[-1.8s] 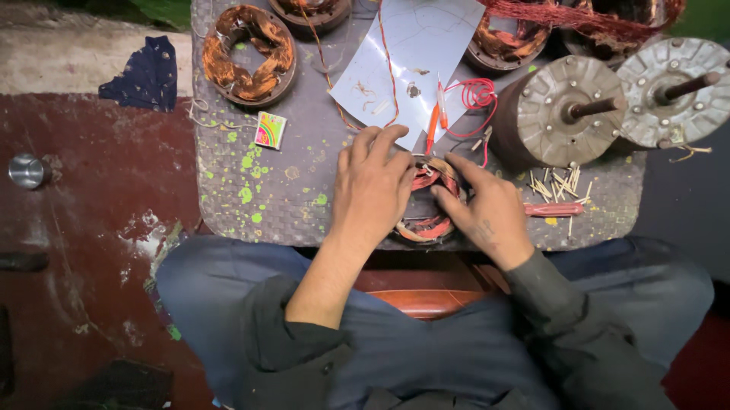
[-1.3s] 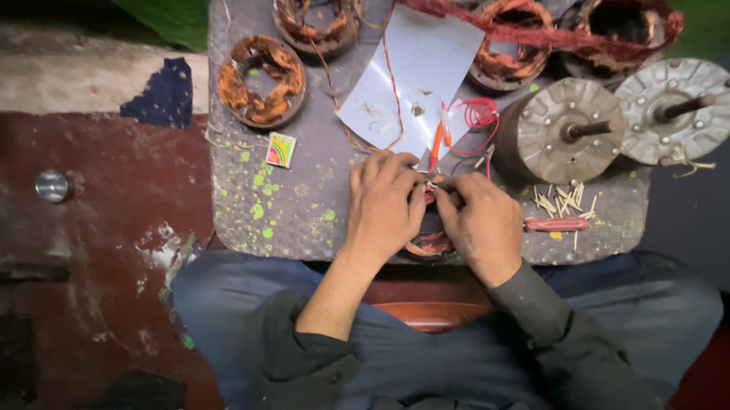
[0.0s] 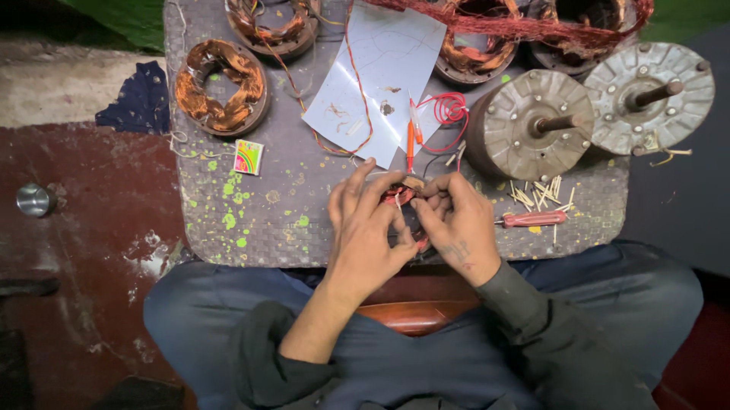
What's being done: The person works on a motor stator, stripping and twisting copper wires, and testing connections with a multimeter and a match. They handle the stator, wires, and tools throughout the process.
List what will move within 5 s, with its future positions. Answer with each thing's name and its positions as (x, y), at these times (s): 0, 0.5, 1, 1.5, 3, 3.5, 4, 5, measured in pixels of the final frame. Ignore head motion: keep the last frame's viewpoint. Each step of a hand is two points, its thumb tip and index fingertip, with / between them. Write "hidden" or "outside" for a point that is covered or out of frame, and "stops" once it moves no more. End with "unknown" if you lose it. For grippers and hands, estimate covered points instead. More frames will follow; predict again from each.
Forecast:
stator with red and copper windings: (405, 219) (407, 218) (402, 218) (409, 216) (404, 217) (413, 216) (419, 212) (424, 229)
left hand: (405, 229)/(396, 219) (394, 205)/(390, 198) (368, 193)/(360, 171) (378, 197)/(373, 192) (390, 174)/(372, 136) (406, 190)/(398, 170) (406, 178)/(399, 174) (403, 196)/(384, 203)
right hand: (416, 201)/(430, 192) (419, 202)/(433, 190) (410, 204)/(413, 183) (506, 162)/(516, 146) (426, 204)/(440, 173) (431, 201)/(438, 177) (441, 197)/(442, 183) (448, 189)/(449, 202)

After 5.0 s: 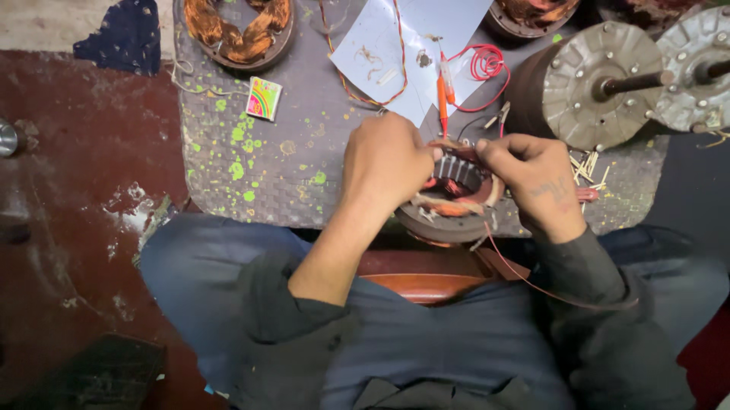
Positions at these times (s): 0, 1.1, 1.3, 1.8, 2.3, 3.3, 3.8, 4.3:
stator with red and copper windings: (449, 191) (452, 201) (444, 188) (423, 171) (423, 172) (426, 166) stops
colorful matchbox: (263, 99) (263, 99) (263, 99) (263, 99) (263, 99) (263, 99) (277, 79) (397, 145)
wooden matchstick: hidden hidden hidden hidden hidden hidden (559, 155) (574, 133)
left hand: (437, 152)/(414, 158) (434, 155)/(405, 149) (433, 145)/(408, 145) (419, 150)/(402, 110) (395, 141)/(385, 142) (308, 93)/(259, 56) (284, 85)/(270, 57) (407, 183)/(389, 105)
right hand: (485, 148)/(482, 163) (476, 160)/(466, 166) (466, 168)/(467, 149) (449, 164)/(463, 141) (497, 184)/(509, 145) (555, 165)/(566, 157) (573, 165)/(567, 153) (577, 167)/(575, 151)

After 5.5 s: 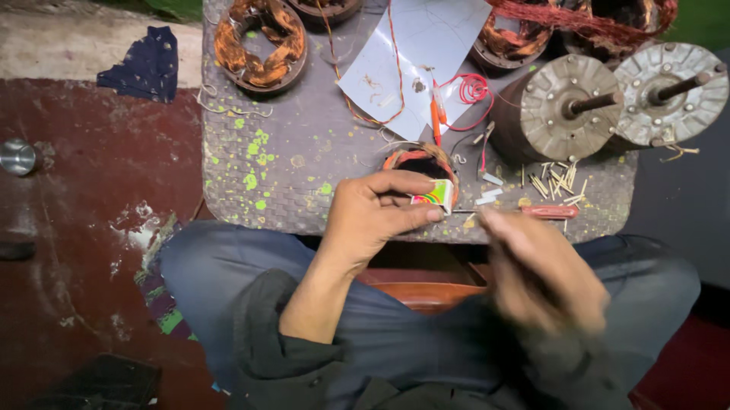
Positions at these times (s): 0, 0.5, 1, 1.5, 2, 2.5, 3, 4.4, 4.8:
colorful matchbox: (433, 196) (410, 168) (443, 196) (425, 189) (442, 184) (438, 185) (401, 160) (348, 153) (348, 153)
wooden matchstick: hidden (480, 169) (473, 175) (466, 181) (463, 180) (460, 178) (485, 175) (427, 171) (430, 172)
left hand: (430, 212)/(431, 186) (402, 180)/(398, 159) (433, 205)/(435, 190) (422, 191)/(421, 180) (431, 193)/(432, 181) (430, 193)/(429, 180) (401, 165)/(391, 143) (411, 172)/(408, 164) (409, 175)/(411, 162)
right hand: (499, 230)/(507, 218) (498, 169)/(498, 155) (507, 234)/(513, 224) (486, 182)/(487, 168) (508, 231)/(511, 204) (483, 195)/(489, 179) (502, 166)/(503, 151) (437, 164)/(442, 153) (442, 164)/(447, 152)

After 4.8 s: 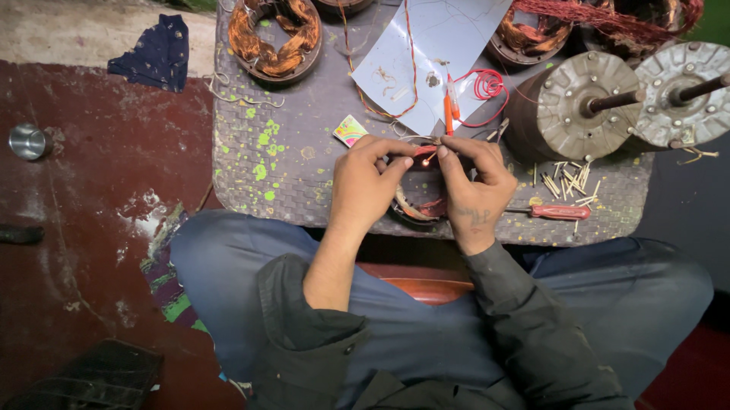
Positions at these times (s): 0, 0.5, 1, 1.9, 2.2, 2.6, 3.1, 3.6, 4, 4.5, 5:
wooden matchstick: (430, 158) (426, 156) (424, 159) (426, 159) (426, 159) (426, 158) (424, 159) (440, 127) (430, 111) (432, 117) (437, 121)
left hand: (409, 162)/(411, 148) (395, 151)/(393, 137) (395, 151)/(393, 137) (400, 164)/(423, 139) (390, 165)/(414, 136) (380, 161)/(401, 134) (375, 160)/(394, 133) (379, 155)/(377, 82) (385, 154)/(385, 81) (389, 153)/(389, 80) (396, 151)/(396, 82)
right hand: (442, 150)/(448, 138) (442, 152)/(447, 140) (437, 155)/(440, 145) (437, 156)/(440, 146) (438, 155)/(442, 145) (438, 157)/(442, 146) (440, 155)/(443, 144) (460, 139)/(465, 129) (442, 132)/(451, 121) (442, 135)/(452, 126) (445, 138)/(454, 131)

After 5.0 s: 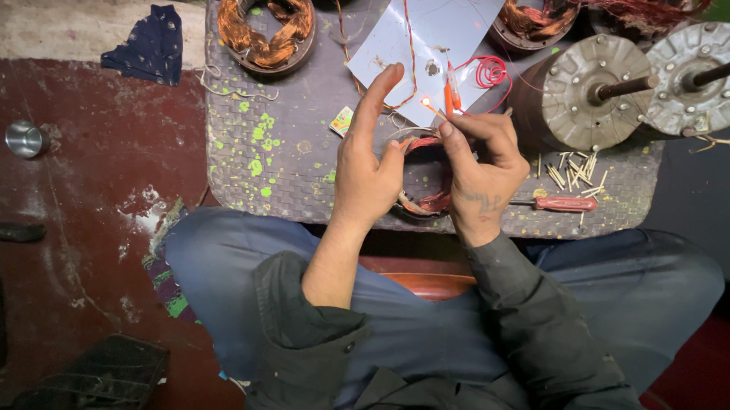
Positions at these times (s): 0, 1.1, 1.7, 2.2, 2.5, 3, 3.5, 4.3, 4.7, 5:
wooden matchstick: (436, 110) (529, 150) (568, 165) (583, 160) (577, 159) (575, 165) (550, 173) (539, 171) (543, 170) (546, 171)
left hand: (393, 143)/(391, 70) (379, 145)/(379, 69) (474, 186)/(477, 171) (478, 181)/(486, 157) (473, 181)/(472, 178) (506, 198)/(503, 190) (462, 153)/(461, 147) (450, 177)/(454, 157) (415, 253)/(442, 218) (434, 267)/(463, 232)
right hand: (444, 128)/(453, 120) (545, 162)/(550, 155) (587, 175)/(592, 167) (604, 174)/(614, 164) (598, 172)/(605, 162) (596, 176)/(598, 167) (570, 181)/(572, 172) (556, 177)/(557, 168) (561, 175)/(560, 166) (565, 178)/(565, 167)

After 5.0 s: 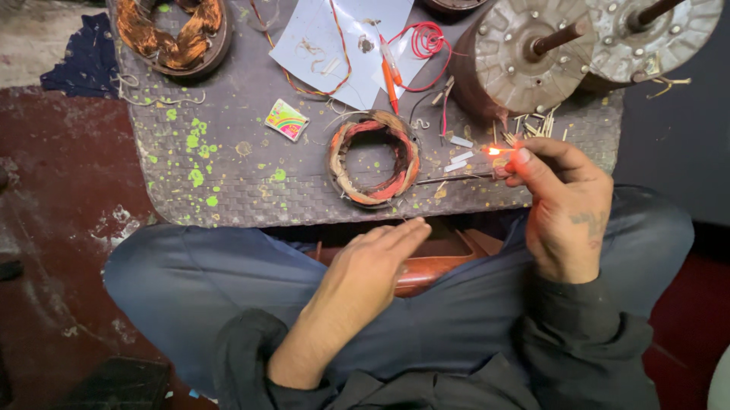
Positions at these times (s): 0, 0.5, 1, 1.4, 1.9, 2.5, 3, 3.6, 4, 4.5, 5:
wooden matchstick: (503, 150) (510, 166) (455, 232) (446, 232) (449, 230) (448, 232) (446, 235) (444, 239) (441, 242) hidden hidden
left hand: (398, 265)/(422, 226) (413, 295)/(445, 228) (404, 231)/(410, 211) (409, 218)/(415, 207) (408, 216)/(412, 205) (408, 214)/(412, 204) (409, 210)/(412, 200) (408, 208)/(410, 199) (407, 208)/(407, 198) (404, 204)/(405, 188) (381, 179)/(377, 172)
right hand: (523, 155)/(523, 143) (529, 173)/(528, 158) (467, 235)/(465, 226) (459, 232)/(456, 223) (463, 228)/(460, 220) (462, 231)/(458, 223) (460, 234)/(458, 226) (458, 238)/(455, 230) (456, 240)/(453, 233) (545, 366)/(555, 361) (470, 186)/(456, 161)

